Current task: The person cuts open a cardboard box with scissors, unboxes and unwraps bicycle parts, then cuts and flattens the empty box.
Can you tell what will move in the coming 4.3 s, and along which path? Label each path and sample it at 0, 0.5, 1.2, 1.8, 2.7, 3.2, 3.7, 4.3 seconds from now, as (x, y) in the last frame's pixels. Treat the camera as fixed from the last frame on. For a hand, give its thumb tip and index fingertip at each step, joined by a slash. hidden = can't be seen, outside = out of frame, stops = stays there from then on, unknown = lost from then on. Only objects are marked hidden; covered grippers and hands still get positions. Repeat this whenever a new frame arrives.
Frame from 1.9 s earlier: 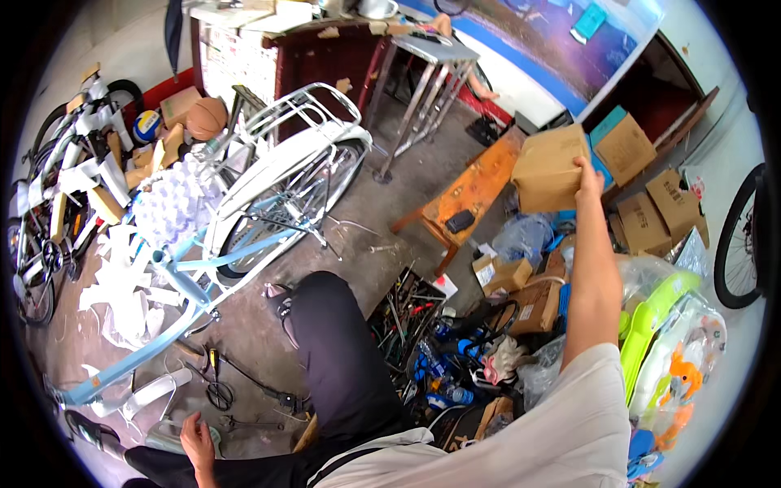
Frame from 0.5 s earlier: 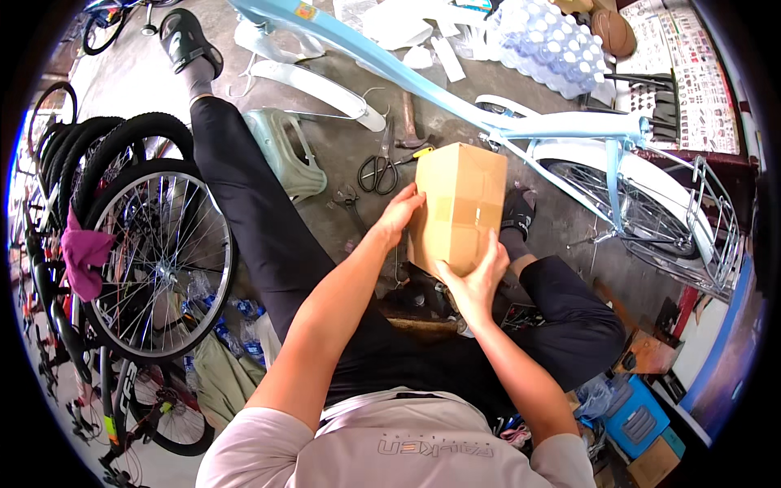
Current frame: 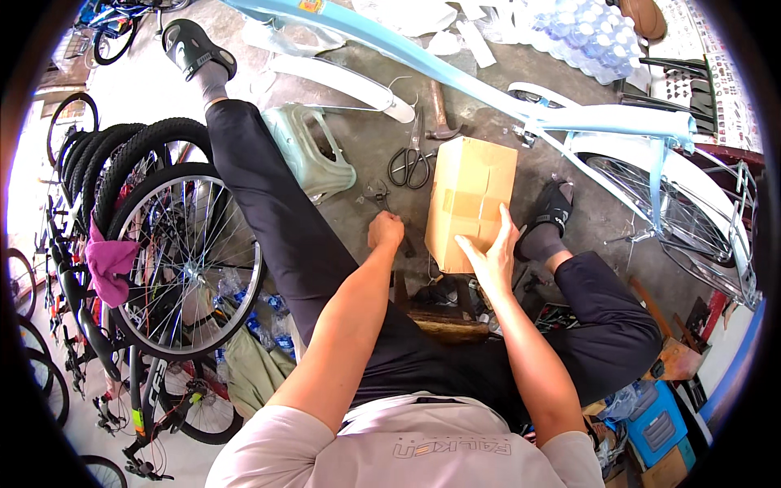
brown cardboard box: (471, 204) (472, 207) (453, 204) (440, 197) (444, 201) (447, 202) stops
black-handled scissors: (412, 154) (412, 154) (402, 167) (420, 279) (425, 239) (426, 232) (429, 226) (428, 233)
left hand: (401, 215)/(392, 217) (395, 211)/(377, 213) (416, 179)/(395, 197) (430, 305)/(431, 312) (431, 244)/(420, 274) (438, 231)/(425, 270) (444, 232)/(435, 260) (438, 241)/(430, 272)
right hand: (460, 240)/(506, 207) (471, 236)/(510, 209) (457, 231)/(485, 195) (449, 219)/(472, 188) (447, 220)/(471, 191) (447, 224)/(473, 193) stops

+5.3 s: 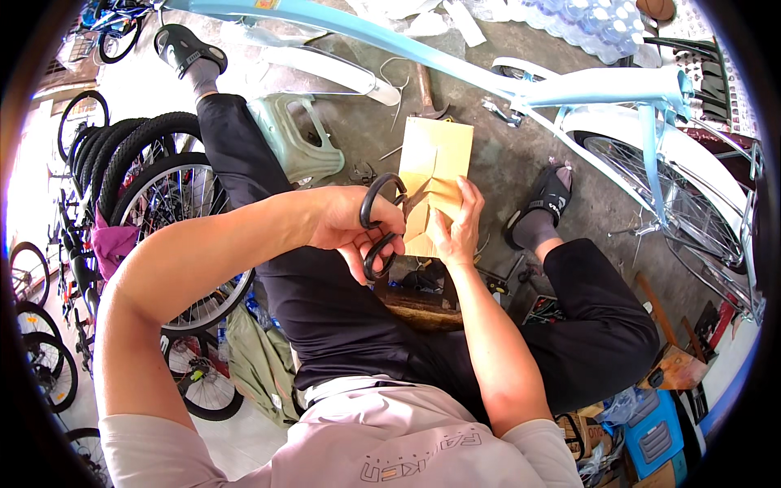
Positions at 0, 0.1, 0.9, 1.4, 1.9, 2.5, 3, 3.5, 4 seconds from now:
black-handled scissors: (390, 220) (389, 222) (349, 223) (366, 160) (319, 160) stops
left hand: (403, 232)/(398, 254) (401, 237)/(397, 254) (398, 193)/(398, 213) (381, 180)/(361, 168) (414, 194)/(374, 149) (413, 195)/(388, 162) (429, 191)/(392, 150) (444, 191)/(385, 150) (424, 189)/(393, 151)
right hand: (435, 210)/(461, 179) (434, 211)/(460, 179) (430, 208)/(454, 175) (431, 206)/(458, 173) (435, 207)/(472, 163) (439, 203)/(467, 161) (438, 191)/(469, 140) (460, 176)/(467, 138) (463, 174)/(464, 172)

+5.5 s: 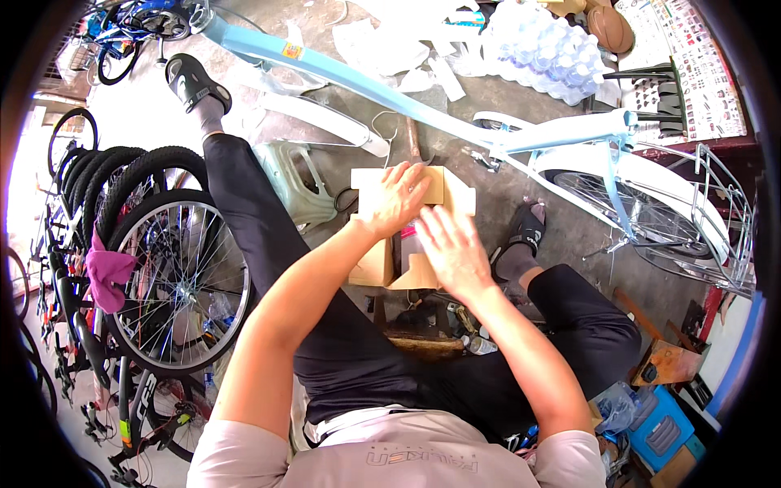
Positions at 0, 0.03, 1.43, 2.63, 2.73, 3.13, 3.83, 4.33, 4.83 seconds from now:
brown cardboard box: (414, 228) (415, 229) (420, 226) (445, 226) (442, 229) (439, 228) (435, 223) (445, 225) (446, 223)
gray bicycle saddle: hidden hidden (415, 210) (431, 213) (428, 216) (426, 215) (424, 207) (432, 208) (434, 218)
bubble wrap bag: hidden hidden (414, 202) (428, 212) (425, 215) (423, 213) (422, 202) (429, 200) (425, 219)
left hand: (419, 200)/(426, 175) (421, 201)/(429, 178) (397, 250)/(366, 209) (402, 253)/(380, 205) (397, 256)/(377, 207) (397, 255)/(375, 206) (412, 240)/(388, 207) (414, 237)/(399, 209) (419, 234)/(401, 208)
right hand: (433, 248)/(428, 221) (428, 255)/(419, 228) (402, 213)/(426, 176) (427, 229)/(451, 178) (423, 231)/(448, 180) (421, 228)/(447, 180) (410, 184)/(432, 165) (418, 206)/(435, 178) (433, 238)/(457, 206)

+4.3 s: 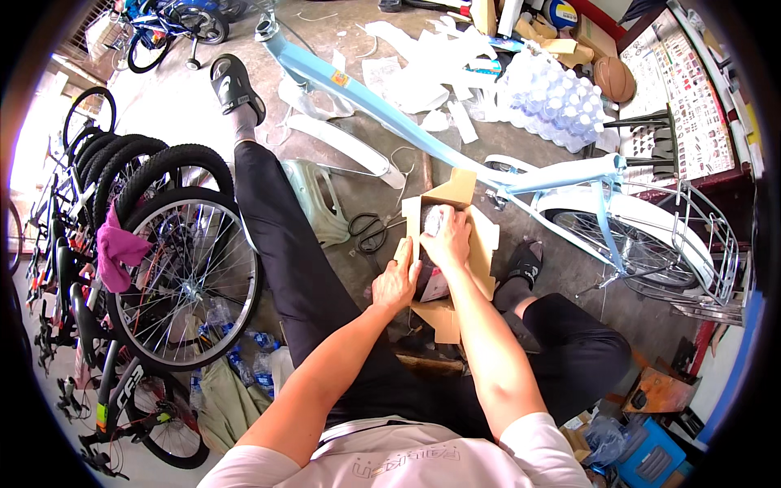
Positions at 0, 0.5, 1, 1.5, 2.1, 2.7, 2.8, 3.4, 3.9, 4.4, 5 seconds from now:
brown cardboard box: (449, 254) (453, 250) (460, 244) (447, 246) (453, 269) (478, 276) stops
gray bicycle saddle: (437, 238) (440, 246) (450, 238) (436, 239) (486, 177) (471, 195) (460, 197) (478, 183) (413, 192) (410, 203) (420, 219)
bubble wrap bag: (437, 229) (440, 243) (451, 235) (438, 237) (486, 174) (468, 191) (457, 194) (476, 188) (439, 174) (425, 181) (436, 209)
left hand: (419, 264)/(406, 237) (424, 262)/(409, 236) (425, 260)/(411, 235) (412, 262)/(400, 233) (410, 268)/(395, 249) (435, 266)/(402, 205) (443, 262)/(408, 200) (440, 242)/(423, 206) (372, 237)/(400, 227) (371, 252)/(403, 235) (423, 274)/(394, 240)
right hand: (424, 235)/(442, 211) (438, 265)/(462, 236) (453, 260)/(485, 228) (441, 266)/(475, 232) (545, 203)/(568, 167) (505, 192)/(529, 161) (490, 188)/(509, 162) (555, 170)/(549, 154) (493, 234)/(499, 174) (515, 170)/(486, 149) (483, 233)/(481, 171)

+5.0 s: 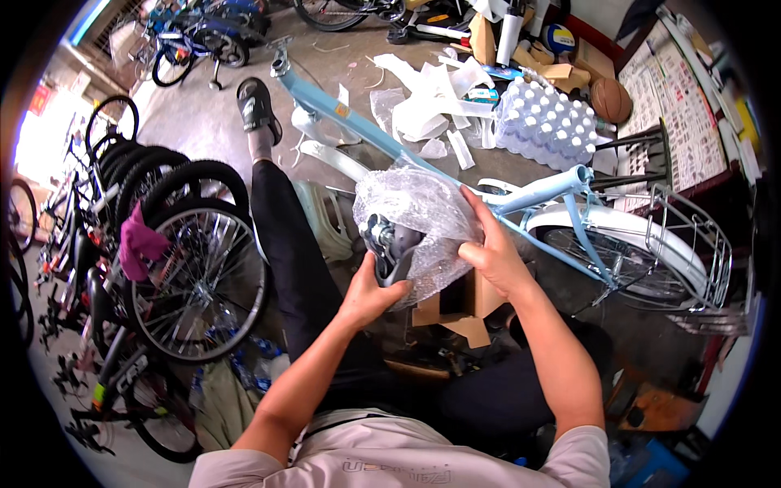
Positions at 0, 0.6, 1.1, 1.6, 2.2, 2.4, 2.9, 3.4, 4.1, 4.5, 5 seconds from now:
gray bicycle saddle: (409, 234) (402, 244) (407, 257) (395, 261) (376, 260) (378, 260) (384, 265) (386, 272) (398, 274) (396, 271) (402, 263)
bubble wrap bag: (423, 226) (434, 217) (437, 241) (487, 202) (520, 175) (506, 159) (456, 162) stops
left hand: (411, 283)/(388, 254) (398, 292)/(395, 268) (402, 315)/(404, 282) (392, 307)/(408, 292) (365, 297)/(391, 292) (366, 296)/(391, 292) (372, 303)/(395, 298) (346, 304)/(411, 313) (385, 305)/(373, 255) (372, 299)/(376, 248) (366, 279)/(378, 243)
right hand: (461, 245)/(462, 192) (477, 221)/(468, 201) (471, 209)/(458, 211) (558, 147)/(534, 147) (511, 156)/(531, 158) (507, 140)/(511, 130) (495, 136)/(511, 111) (402, 233)/(411, 226) (476, 272)/(452, 266) (422, 274)/(444, 249) (417, 274)/(445, 271)

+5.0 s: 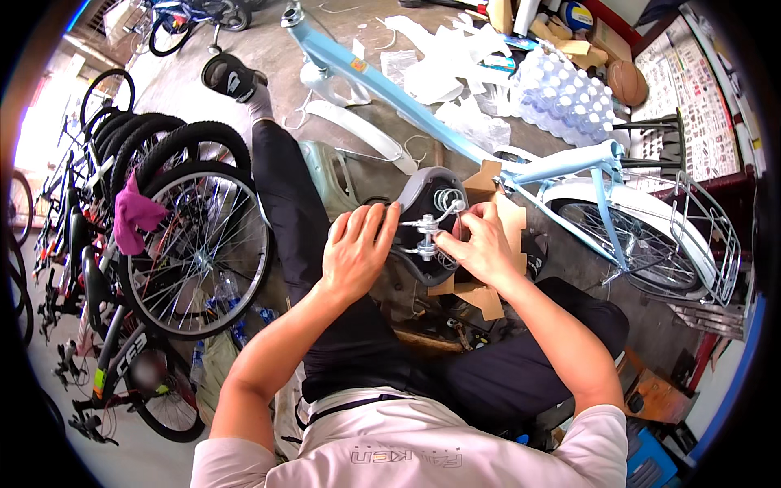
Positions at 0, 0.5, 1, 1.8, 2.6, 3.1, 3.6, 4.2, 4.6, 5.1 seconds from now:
gray bicycle saddle: (427, 228) (439, 214) (435, 214) (378, 193) (396, 209) (410, 203) (410, 203) hidden hidden hidden
orange and black name plate: hidden hidden hidden hidden (510, 242) (476, 264) (617, 193) (424, 220) (420, 233) (426, 212)
left hand: (379, 244)/(395, 205) (387, 247)/(394, 203) (381, 247)/(394, 194) (368, 189)/(378, 212) (372, 203)/(361, 193) (463, 247)/(463, 246) (431, 224)/(443, 214) (414, 175)/(435, 166) (431, 191)/(454, 195) (428, 170)/(435, 172)
right hand: (435, 240)/(463, 238) (437, 238)/(460, 238) (437, 232)/(458, 236) (473, 186)/(469, 184) (516, 148)/(506, 149) (529, 154)/(521, 155) (537, 159)/(534, 162) (433, 235)/(430, 248) (422, 252)/(416, 264) (430, 236)/(425, 251)

